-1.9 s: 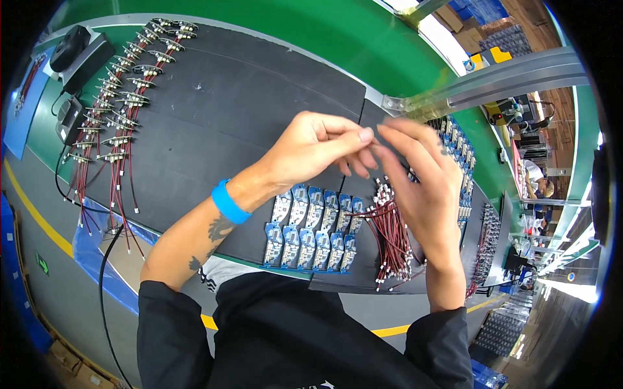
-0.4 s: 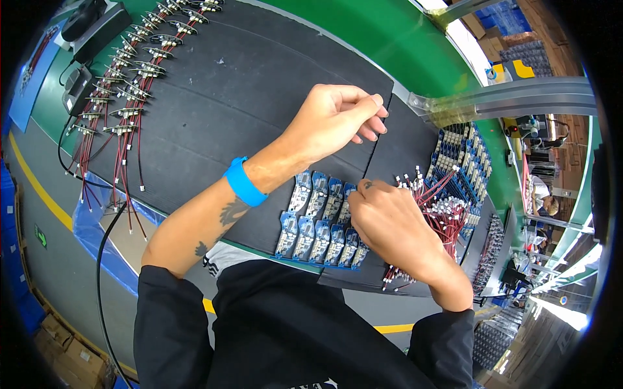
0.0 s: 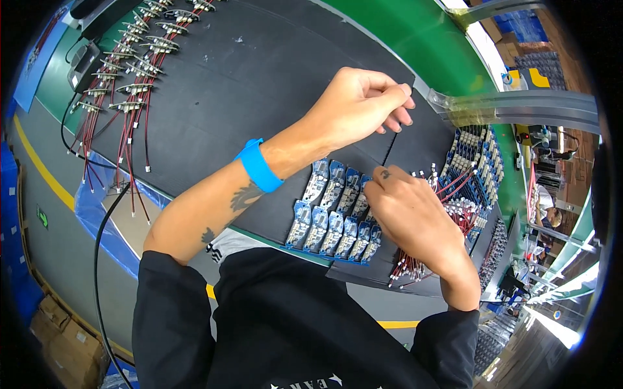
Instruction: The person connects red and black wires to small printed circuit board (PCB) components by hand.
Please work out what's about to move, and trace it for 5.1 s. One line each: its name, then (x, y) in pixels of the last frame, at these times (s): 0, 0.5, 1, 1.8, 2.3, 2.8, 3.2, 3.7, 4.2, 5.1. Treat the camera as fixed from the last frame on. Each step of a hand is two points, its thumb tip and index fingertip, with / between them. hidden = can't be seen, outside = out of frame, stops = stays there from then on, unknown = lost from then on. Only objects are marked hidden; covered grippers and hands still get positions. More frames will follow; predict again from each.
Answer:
red and black wire: (458, 183) (455, 182) (457, 192) (419, 211) (419, 211) (419, 211) hidden hidden hidden hidden
red and black wire: hidden hidden hidden hidden (413, 231) (421, 260) (386, 201) (416, 174) (421, 167) (424, 188)
right hand: (385, 205)/(381, 200) (387, 204)/(385, 201) (385, 215)/(378, 208) (463, 256)/(461, 252) (412, 231)/(417, 228) (406, 260)/(407, 248) (367, 206)/(366, 195) (361, 207)/(364, 201) (363, 206)/(368, 204) (411, 242)/(414, 234)

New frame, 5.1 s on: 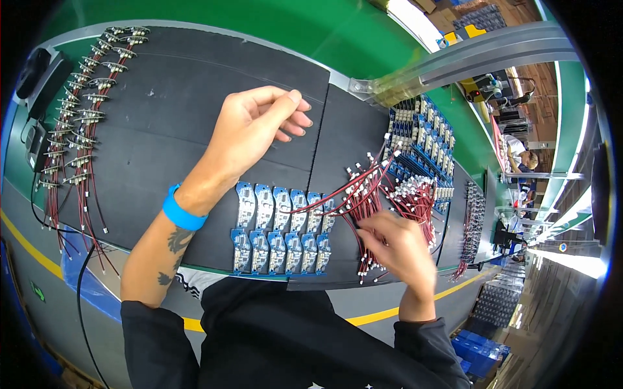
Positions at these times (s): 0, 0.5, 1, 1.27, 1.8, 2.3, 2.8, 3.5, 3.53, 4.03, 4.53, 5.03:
red and black wire: hidden (349, 207) (368, 240) (367, 243) (343, 247) (300, 203) (352, 166) (327, 165) (335, 166) (317, 191) stops
red and black wire: hidden hidden hidden hidden hidden hidden hidden hidden hidden (376, 187) (400, 215) (336, 246)
left hand: (297, 93)/(305, 109) (285, 97)/(293, 112) (292, 94)/(300, 109) (292, 96)/(302, 108) (300, 89)/(309, 104) (304, 80)/(315, 96) (306, 81)/(316, 95) (288, 83)/(299, 96) (283, 82)/(295, 96) (288, 86)/(297, 101) (285, 87)/(294, 102) (292, 80)/(302, 93)
right hand: (365, 237)/(366, 228) (344, 222)/(351, 220) (356, 234)/(356, 227) (349, 241)/(344, 238) (319, 255)/(317, 243) (284, 218)/(290, 211) (280, 213)/(288, 209) (271, 221)/(267, 211) (272, 228)/(265, 215) (372, 188)/(376, 184) (388, 211)/(394, 206) (315, 246)/(310, 234)

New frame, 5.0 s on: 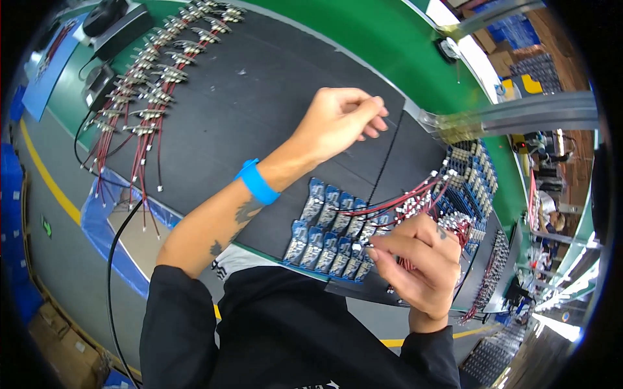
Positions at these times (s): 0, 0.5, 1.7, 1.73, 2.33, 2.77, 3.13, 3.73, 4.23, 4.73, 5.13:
red and black wire: (394, 253) (334, 209) (401, 188) (403, 189) (402, 184) (395, 187) hidden hidden hidden (363, 167) (363, 167)
red and black wire: hidden hidden hidden hidden hidden hidden hidden hidden hidden (415, 290) (403, 298)
left hand: (381, 101)/(384, 114) (382, 92)/(387, 106) (378, 97)/(382, 111) (380, 96)/(384, 110) (383, 86)/(387, 103) (385, 86)/(389, 101) (386, 83)/(390, 98) (392, 83)/(395, 93) (393, 84)/(397, 96) (380, 102)/(366, 126) (357, 288)/(353, 276)
right hand: (374, 250)/(377, 237) (330, 212)/(339, 212) (322, 206)/(326, 204) (323, 204)/(328, 202) (333, 204)/(338, 203) (335, 209)/(329, 205) (338, 200)/(338, 199) (335, 200)/(336, 197) (326, 201)/(329, 205) (429, 276)/(434, 275) (419, 291)/(416, 299)

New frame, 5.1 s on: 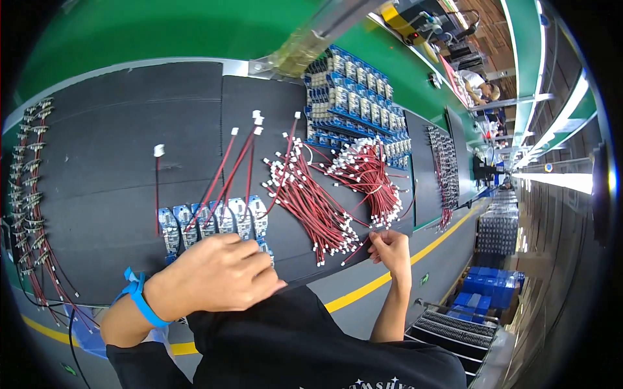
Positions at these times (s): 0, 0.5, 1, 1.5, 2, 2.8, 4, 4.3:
red and black wire: (358, 249) (379, 255) (303, 292) (296, 268) (305, 256) (306, 257) (299, 262) (294, 268)
left hand: (273, 287)/(256, 281) (257, 259)/(248, 253) (280, 290)/(298, 255) (280, 277)/(287, 266) (254, 273)/(233, 273) (249, 275)/(229, 273) (238, 283)/(226, 279) (235, 284)/(226, 278)
right hand: (370, 233)/(372, 242) (392, 239)/(391, 243) (311, 297)/(311, 291) (288, 276)/(290, 258) (291, 255)/(294, 254) (287, 257)/(290, 254) (285, 264)/(286, 259) (279, 266)/(283, 264)

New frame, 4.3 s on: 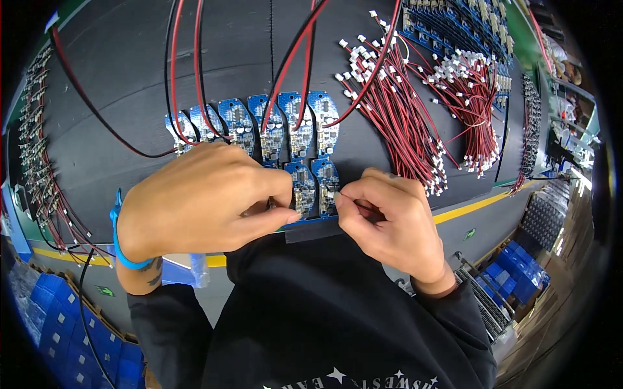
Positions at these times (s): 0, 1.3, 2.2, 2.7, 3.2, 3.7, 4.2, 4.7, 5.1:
blue circuit board panel: (261, 154) (261, 154) (221, 178) (225, 163) (221, 145) (221, 145) (229, 131) (234, 130) (236, 127)
red and black wire: (362, 206) (296, 245) (345, 133) (304, 219) (332, 200) (347, 119) (310, 64) (398, 22) (326, 140)
left hand: (277, 221)/(266, 211) (253, 268)/(238, 256) (240, 257)/(190, 222) (271, 239)/(274, 223) (288, 239)/(279, 234) (287, 258)/(285, 253) (296, 197)/(289, 183) stops
right hand: (343, 201)/(349, 199) (267, 250)/(275, 250) (328, 138)/(326, 141) (296, 224)/(290, 219) (320, 206)/(321, 201) (318, 126)/(324, 118) (300, 64)/(304, 55) (298, 70)/(303, 68) (364, 126)/(371, 112)

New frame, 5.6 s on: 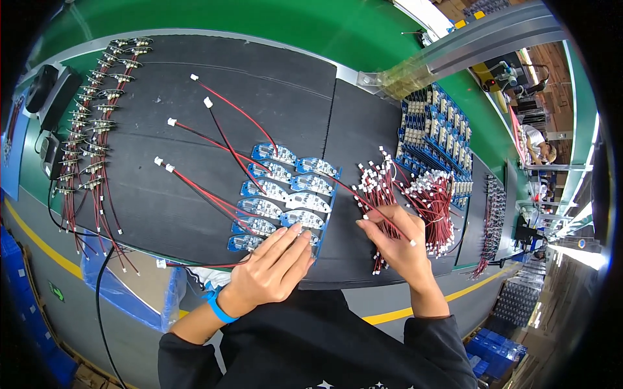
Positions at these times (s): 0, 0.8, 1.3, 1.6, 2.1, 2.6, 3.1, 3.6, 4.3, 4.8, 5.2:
red and black wire: (375, 222) (333, 191) (318, 194) (300, 189) (331, 204) (364, 220) stops
red and black wire: hidden hidden hidden hidden hidden hidden (381, 221) (389, 234) (347, 212) (337, 207) (332, 265)
right hand: (362, 224)/(372, 214) (332, 195)/(339, 194) (331, 198)/(335, 197) (326, 203)/(326, 201) (329, 203)/(325, 199) (427, 173)/(423, 160) (374, 218)/(382, 217) (372, 236)/(373, 228) (347, 223)/(340, 207) (339, 210)/(338, 195) (324, 268)/(326, 260)

